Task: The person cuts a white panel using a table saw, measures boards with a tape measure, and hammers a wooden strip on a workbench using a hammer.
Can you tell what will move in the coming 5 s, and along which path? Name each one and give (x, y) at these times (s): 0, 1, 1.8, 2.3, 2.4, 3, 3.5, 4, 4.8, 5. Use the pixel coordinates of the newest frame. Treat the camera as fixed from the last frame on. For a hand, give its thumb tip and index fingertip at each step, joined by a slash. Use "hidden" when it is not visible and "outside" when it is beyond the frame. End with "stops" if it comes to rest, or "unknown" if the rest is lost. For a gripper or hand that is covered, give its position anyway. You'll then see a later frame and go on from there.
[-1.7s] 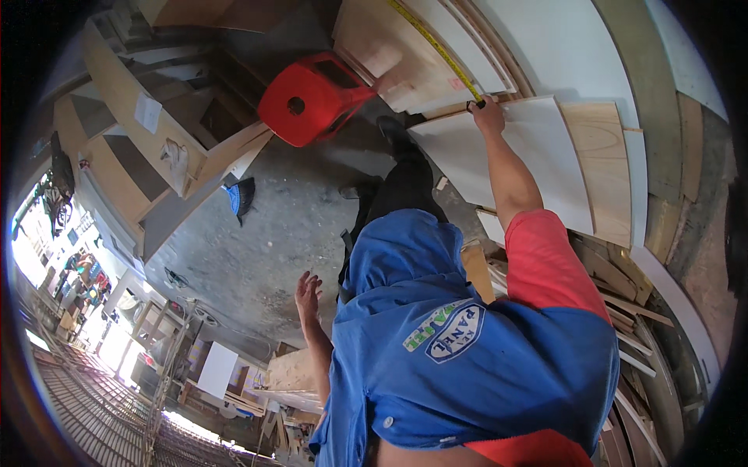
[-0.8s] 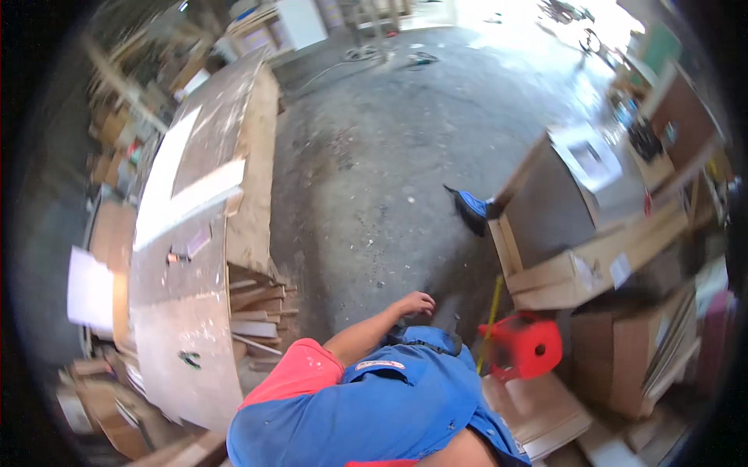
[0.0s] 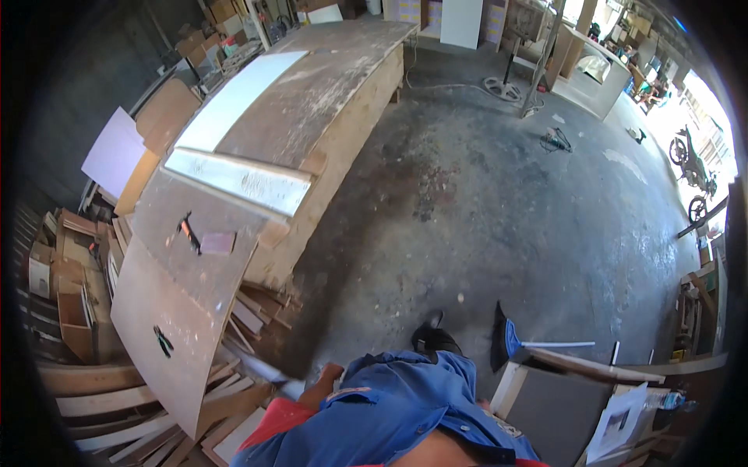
black tape measure with yellow blade: hidden hidden (510, 82) (483, 47) (476, 39) (452, 13) outside outside outside outside
left hand: (342, 364)/(340, 364) (399, 181)/(399, 184) (429, 109)/(428, 114) (435, 67)/(437, 69) (443, 43)/(443, 46) (421, 20)/(420, 22) (402, 1)/(403, 3) outside (335, 4)/(333, 5) (338, 14)/(336, 16)
right hand: (469, 388)/(468, 389) (499, 248)/(498, 257) (505, 81)/(506, 85) (495, 101)/(496, 106) (492, 95)/(493, 100) (449, 11)/(451, 14) outside outside outside outside

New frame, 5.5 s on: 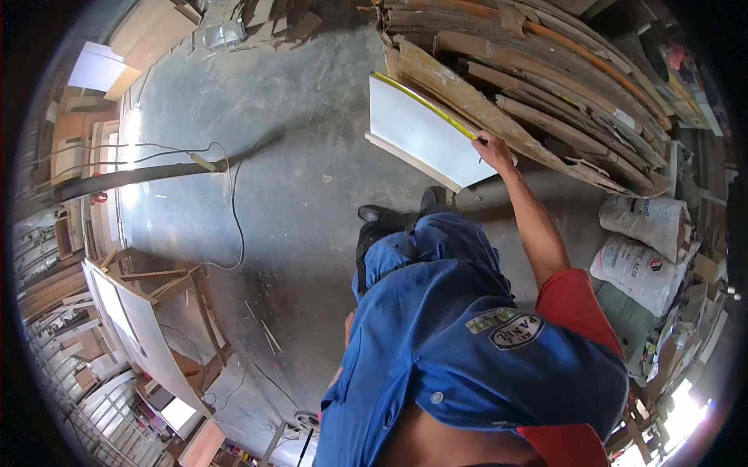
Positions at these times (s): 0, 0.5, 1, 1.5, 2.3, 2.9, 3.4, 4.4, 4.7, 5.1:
black tape measure with yellow blade: (482, 141) (499, 151) (530, 181) (528, 181) (527, 180) (527, 185) (507, 197) (338, 190) (372, 197) (322, 229)
left hand: (352, 304)/(355, 304) (345, 307)/(347, 306) (328, 285)/(327, 279) (320, 281)/(318, 274) (320, 282)/(320, 276) (341, 282)/(338, 276) (348, 285)/(350, 279) (378, 341)/(377, 337) (333, 320)/(333, 315) (315, 229)/(326, 218)
right hand: (471, 139)/(476, 134) (493, 152)/(498, 142) (528, 183)/(530, 169) (525, 183)/(528, 169) (524, 181)/(528, 168) (525, 184)/(530, 171) (501, 198)/(505, 184) (330, 186)/(337, 169) (352, 190)/(366, 186) (319, 232)/(321, 214)

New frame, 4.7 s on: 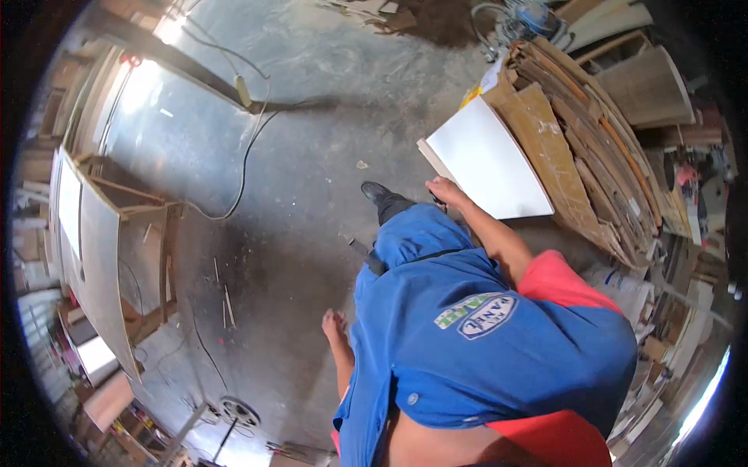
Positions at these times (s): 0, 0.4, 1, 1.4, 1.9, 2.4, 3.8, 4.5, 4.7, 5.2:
black tape measure with yellow blade: (436, 195) (401, 204) (400, 220) (400, 230) (372, 284) (395, 257) (399, 264) (404, 273) (405, 277) (388, 269)
small square white panel: hidden hidden (502, 149) (493, 166) (478, 173) (473, 177) (497, 155) (522, 141) (547, 130) (597, 55)
white panel with wooden edge strip: (489, 161) (489, 161) (485, 157) (481, 160) (470, 161) (484, 154) stops
left hand: (334, 307)/(333, 302) (397, 200)/(406, 195) (376, 283)/(373, 286) (409, 224)/(406, 231) (385, 273)/(384, 277) (405, 250)/(401, 256) (407, 257)/(403, 262) (406, 259)/(404, 263) (406, 260)/(406, 262) (380, 258)/(386, 261)
right hand: (423, 181)/(430, 183) (404, 204)/(400, 190) (505, 166)/(515, 156) (497, 181)/(501, 174) (487, 188)/(490, 184) (494, 189)/(497, 188) (502, 163)/(506, 156) (544, 157)/(550, 151) (587, 140)/(594, 136) unknown

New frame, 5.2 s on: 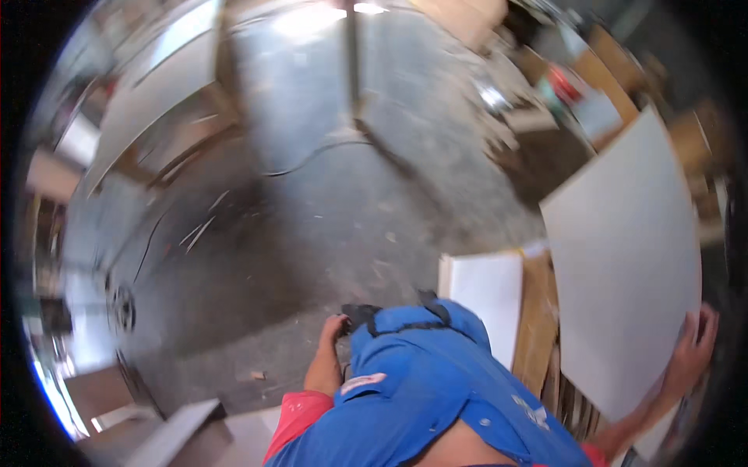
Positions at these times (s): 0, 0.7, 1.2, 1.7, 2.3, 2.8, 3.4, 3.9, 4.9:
black tape measure with yellow blade: (345, 325) (255, 289) (236, 347) hidden hidden (169, 264) (125, 179) (122, 153) (126, 140)
small square white panel: (625, 263) (86, 167) (53, 185) (60, 179) (113, 161) (118, 147) stops
left hand: (347, 312)/(348, 318) (267, 280)/(271, 282) (245, 336)/(249, 336) (200, 310)/(199, 312) (169, 310)/(170, 309) (179, 273)/(180, 274) (135, 182)/(135, 184) (130, 157)/(124, 164) (133, 153)/(127, 155)
right hand: (694, 313)/(699, 309) (241, 41)/(274, 25) (100, 130)/(94, 124) (76, 127)/(78, 121) (144, 118)/(150, 119) (155, 106)/(156, 103) (179, 101)/(183, 99) (185, 48)/(185, 57) (193, 36)/(195, 40)

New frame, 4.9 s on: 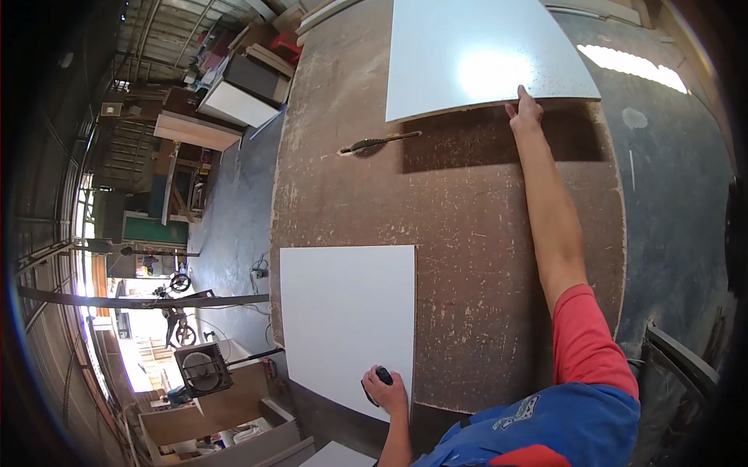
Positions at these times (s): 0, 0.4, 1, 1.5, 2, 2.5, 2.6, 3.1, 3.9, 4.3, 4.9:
large rectangular white panel: (482, 56) (538, 124) (556, 347) (546, 357) (553, 365) (519, 431) (514, 418) (501, 432) (495, 428) outside outside
left hand: (391, 372)/(375, 366) (389, 373)/(372, 365) (458, 413)/(457, 401) (452, 416)/(441, 408) (538, 449)/(538, 438) outside outside outside outside outside outside
right hand: (521, 83)/(521, 91) (600, 207)/(598, 211) (579, 415)/(571, 411) (623, 391)/(631, 384) (603, 398)/(605, 386) outside outside (600, 297)/(608, 275) (583, 189)/(573, 174) outside outside

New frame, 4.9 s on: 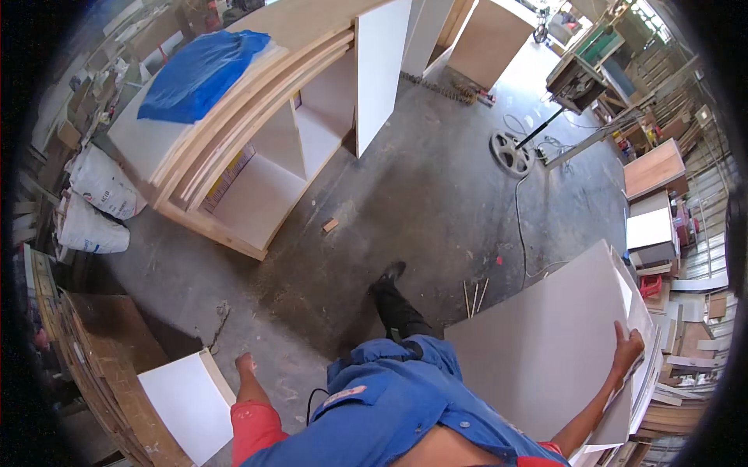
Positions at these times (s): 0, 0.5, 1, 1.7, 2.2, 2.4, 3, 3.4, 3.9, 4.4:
large rectangular white panel: (543, 350) (525, 171) (454, 109) (385, 66) (367, 66) (365, 69) (375, 66) (375, 66) hidden hidden
left hand: (248, 346)/(248, 346) (342, 224)/(336, 218) (386, 140)/(377, 123) (359, 108)/(349, 108) (345, 122)/(334, 121) (342, 126)/(332, 125) (362, 112)/(360, 116) (396, 115)/(393, 117) (495, 155)/(494, 158) (507, 155)/(505, 157)
right hand: (617, 320)/(627, 334) (586, 164)/(606, 176) (473, 53)/(489, 41) (399, 27)/(402, 18) (379, 30)/(381, 25) (383, 27)/(389, 25) (446, 184)/(446, 196) (428, 232)/(424, 238) (527, 227)/(523, 230) (578, 277)/(574, 279)

